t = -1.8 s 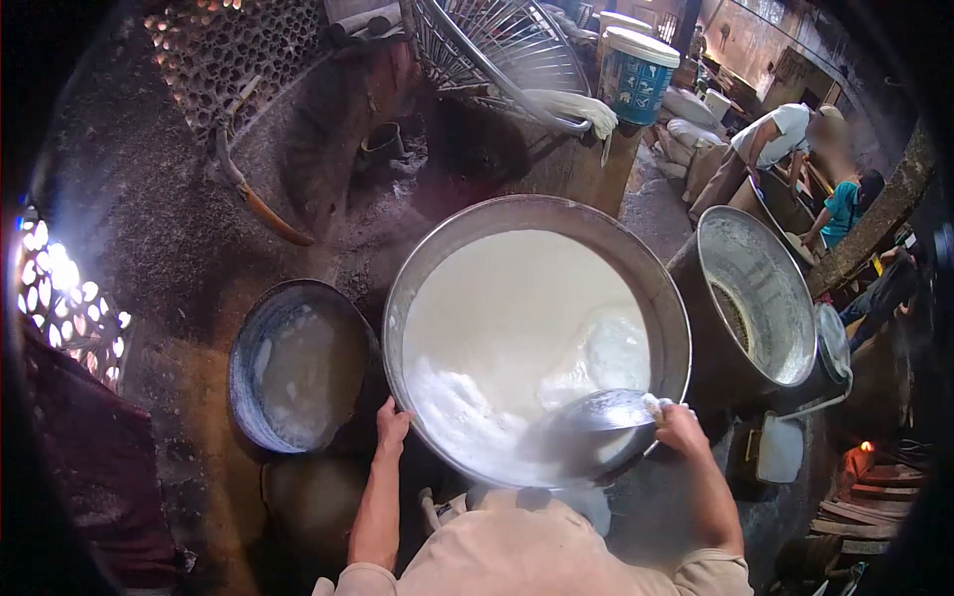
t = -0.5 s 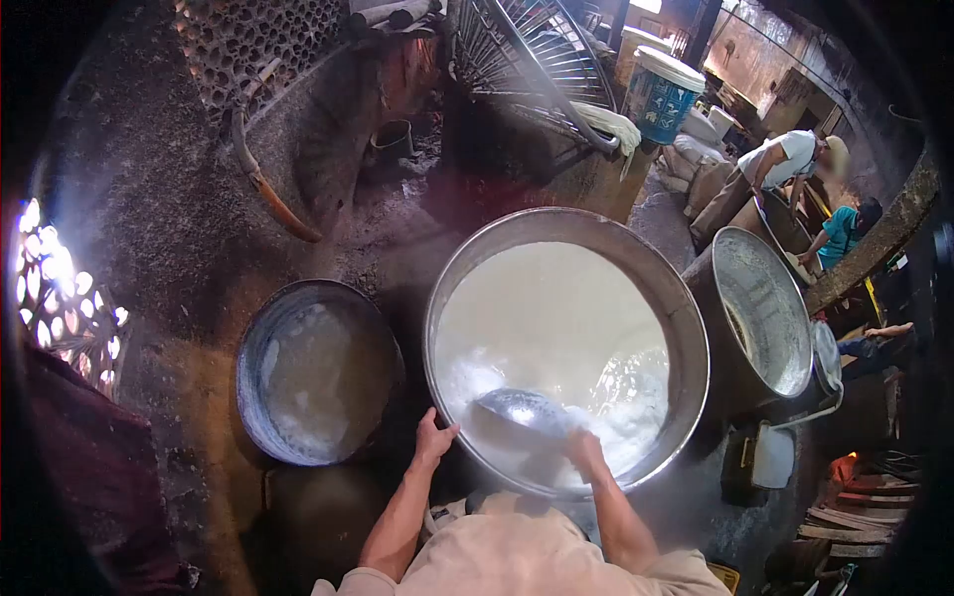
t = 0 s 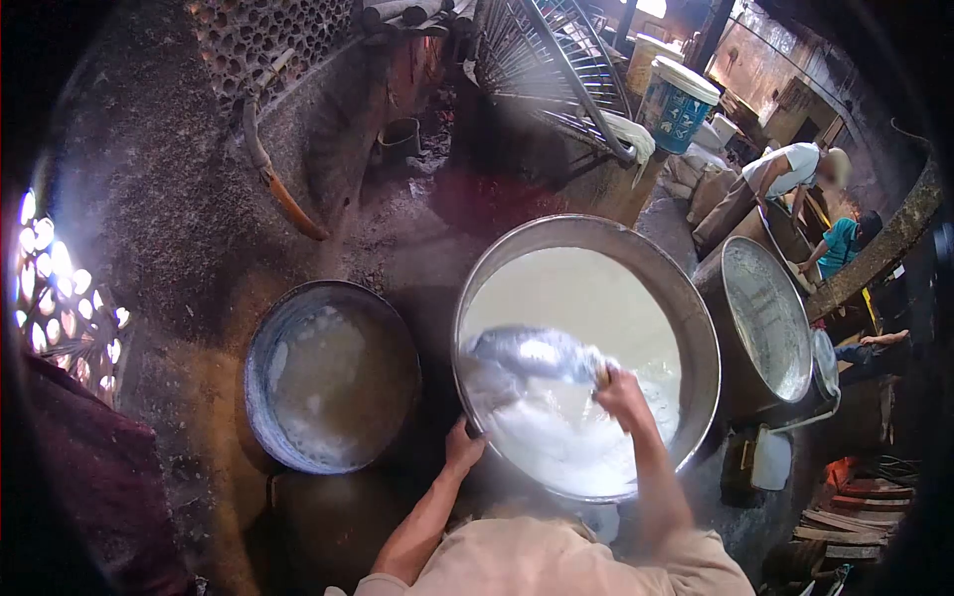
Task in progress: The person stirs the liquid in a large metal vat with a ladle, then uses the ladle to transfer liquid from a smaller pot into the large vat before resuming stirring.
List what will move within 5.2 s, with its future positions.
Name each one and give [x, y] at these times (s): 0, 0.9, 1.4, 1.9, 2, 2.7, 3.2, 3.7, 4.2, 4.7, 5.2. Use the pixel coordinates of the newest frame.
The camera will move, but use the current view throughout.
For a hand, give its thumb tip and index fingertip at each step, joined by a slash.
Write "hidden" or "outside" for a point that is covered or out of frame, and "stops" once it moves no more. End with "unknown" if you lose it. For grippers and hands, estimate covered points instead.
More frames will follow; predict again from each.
metal ladle with wooden handle: [534, 355] [591, 415] [664, 427] [659, 357] [644, 369] [552, 421] [545, 376] [540, 365] [592, 422] [663, 427] [657, 355]
right hand: [596, 388]/[599, 375] [624, 425]/[623, 418] [707, 433]/[705, 428] [691, 382]/[691, 375] [677, 390]/[677, 384] [593, 450]/[595, 447] [604, 408]/[606, 396] [583, 377]/[583, 369] [625, 433]/[624, 426] [702, 426]/[703, 426] [689, 381]/[690, 374]

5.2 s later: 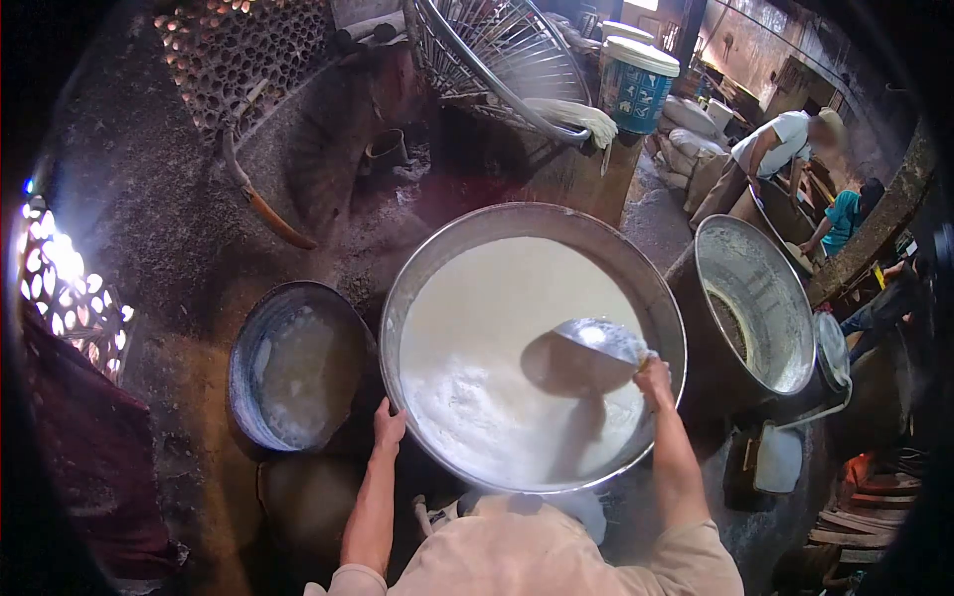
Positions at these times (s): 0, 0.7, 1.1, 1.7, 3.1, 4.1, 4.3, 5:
metal ladle with wooden handle: [602, 341] [501, 405] [463, 406] [454, 331] [617, 339] [481, 413] [462, 412] [458, 338]
right hand: [641, 369]/[644, 362] [541, 434]/[545, 435] [512, 447]/[518, 438] [493, 341]/[497, 335] [660, 375]/[664, 364] [524, 446]/[529, 446] [508, 453]/[514, 449] [498, 346]/[503, 341]

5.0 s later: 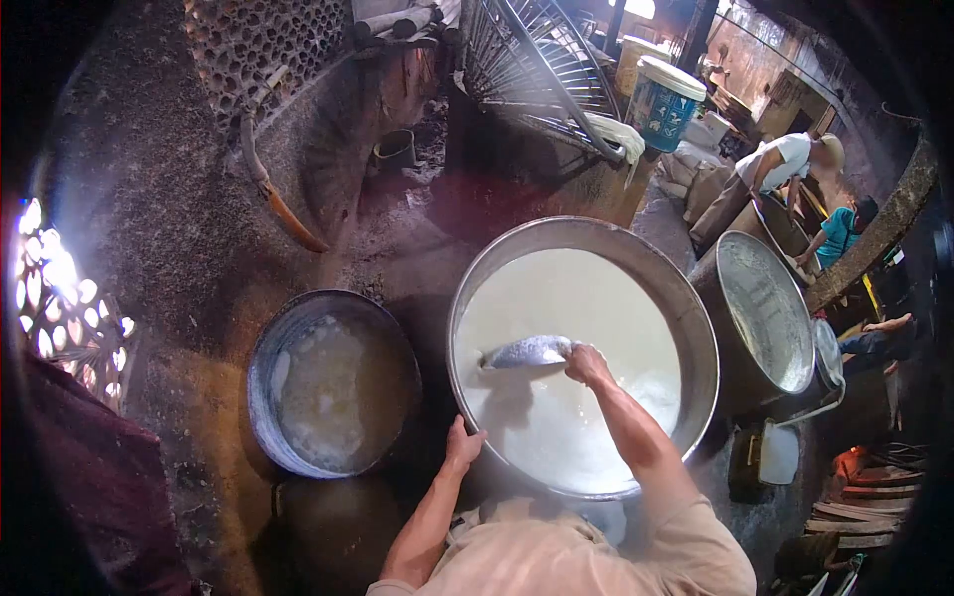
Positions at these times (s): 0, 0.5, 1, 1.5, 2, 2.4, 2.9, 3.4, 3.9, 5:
metal ladle with wooden handle: [528, 353] [583, 414] [649, 433] [658, 347] [589, 401] [549, 426] [527, 339] [543, 373] [601, 426] [625, 373]
right hand: [570, 360]/[571, 354] [615, 420]/[616, 415] [690, 435]/[691, 432] [690, 377]/[690, 367] [627, 421]/[628, 421] [592, 458]/[596, 454] [590, 363]/[591, 353] [584, 382]/[585, 374] [634, 431]/[631, 425] [659, 395]/[660, 392]

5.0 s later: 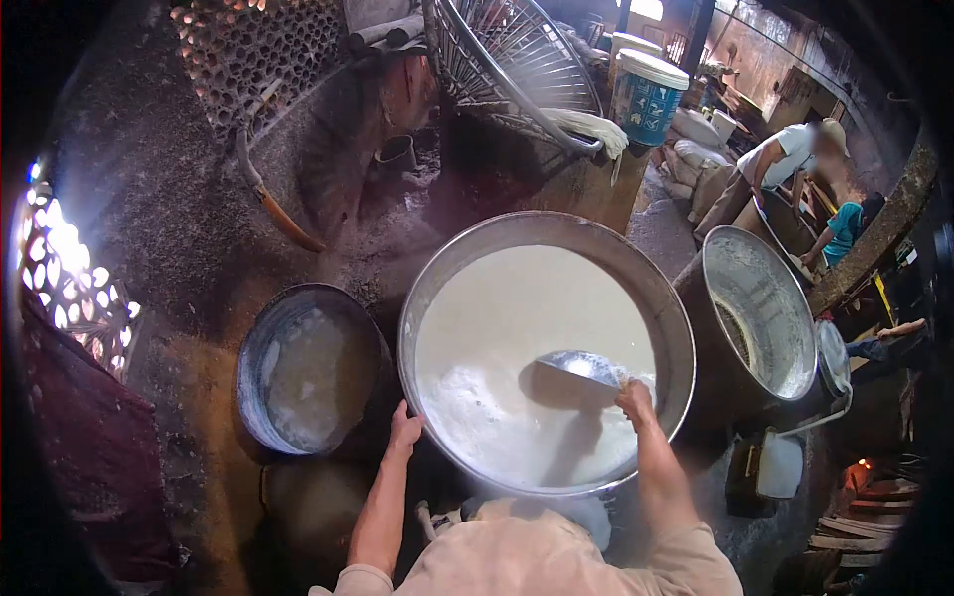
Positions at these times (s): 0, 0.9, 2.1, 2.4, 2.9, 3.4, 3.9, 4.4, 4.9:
metal ladle with wooden handle: [584, 370] [477, 414] [548, 418] [591, 437] [626, 346] [562, 386] [503, 421] [467, 419] [319, 314]
left hand: [426, 412]/[415, 394] [428, 415]/[417, 400] [428, 414]/[419, 398] [426, 414]/[413, 394] [422, 412]/[416, 393] [427, 414]/[408, 395] [431, 415]/[418, 399] [424, 429]/[423, 406] [342, 440]/[339, 427]
right hand: [621, 394]/[623, 391] [529, 451]/[537, 443] [586, 428]/[577, 415] [632, 447]/[629, 439] [668, 380]/[672, 367] [601, 412]/[603, 411] [541, 450]/[547, 451] [530, 470]/[532, 458] [340, 377]/[349, 379]

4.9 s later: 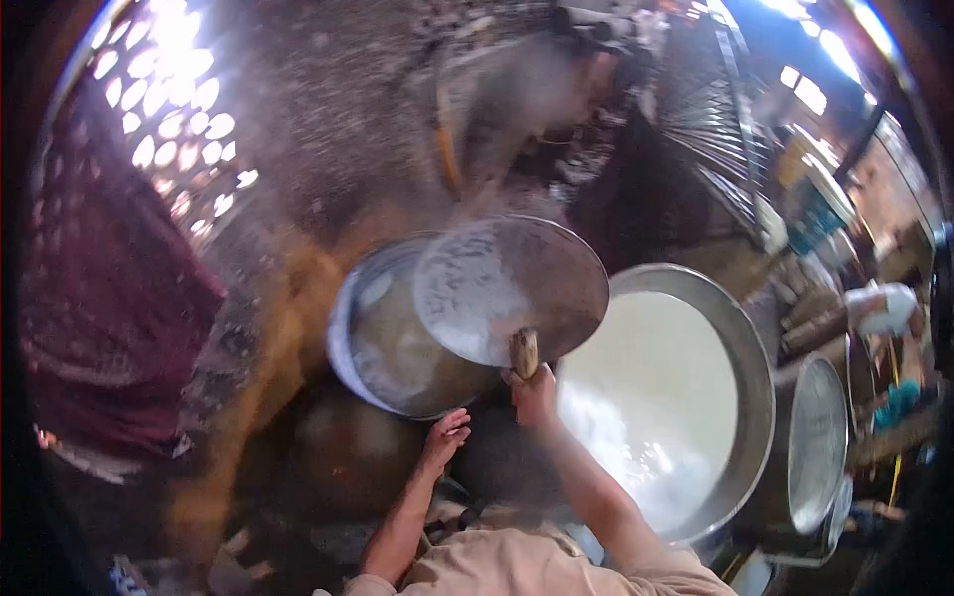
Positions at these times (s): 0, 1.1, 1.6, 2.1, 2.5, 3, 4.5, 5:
metal ladle with wooden handle: [511, 294] [406, 344] [421, 338] [601, 383] [666, 426] [655, 435] [426, 361] [404, 337]
left hand: [466, 426]/[462, 408] [334, 448]/[331, 448] [349, 423]/[346, 416] [448, 400]/[445, 386] [529, 411]/[526, 395] [542, 411]/[537, 395] [319, 422]/[318, 425] [324, 407]/[323, 405]
right hand: [508, 369]/[516, 374] [419, 387]/[423, 393] [455, 396]/[457, 395] [624, 458]/[626, 461] [652, 485]/[653, 488] [624, 480]/[626, 481] [447, 400]/[450, 406] [428, 383]/[432, 386]

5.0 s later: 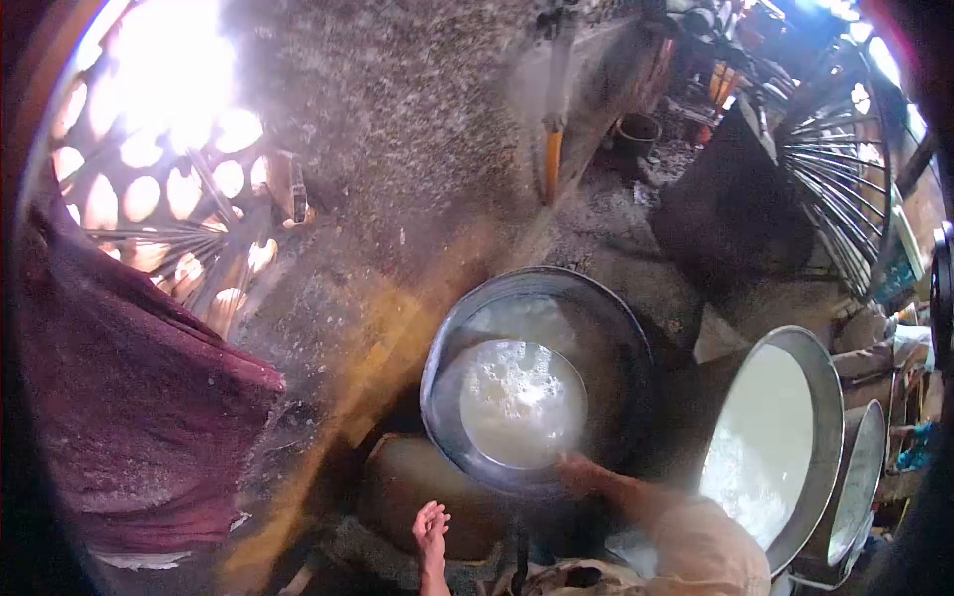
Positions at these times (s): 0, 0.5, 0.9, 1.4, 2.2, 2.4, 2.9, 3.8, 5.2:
metal ladle with wooden handle: [523, 405] [678, 448] [762, 481] [753, 486] [774, 500] [790, 500] [815, 442] [738, 478] [803, 489]
left hand: [441, 508]/[434, 499] [555, 495]/[550, 479] [683, 518]/[677, 500] [683, 503]/[676, 490] [688, 503]/[681, 492] [686, 501]/[678, 491] [693, 502]/[680, 490] [698, 504]/[688, 492] [694, 499]/[690, 487]
right hand: [555, 462]/[559, 465] [703, 518]/[706, 515] [758, 538]/[758, 540] [739, 537]/[739, 538] [757, 546]/[760, 547] [781, 543]/[785, 540] [820, 487]/[826, 478] [755, 497]/[757, 488] [805, 519]/[808, 513]

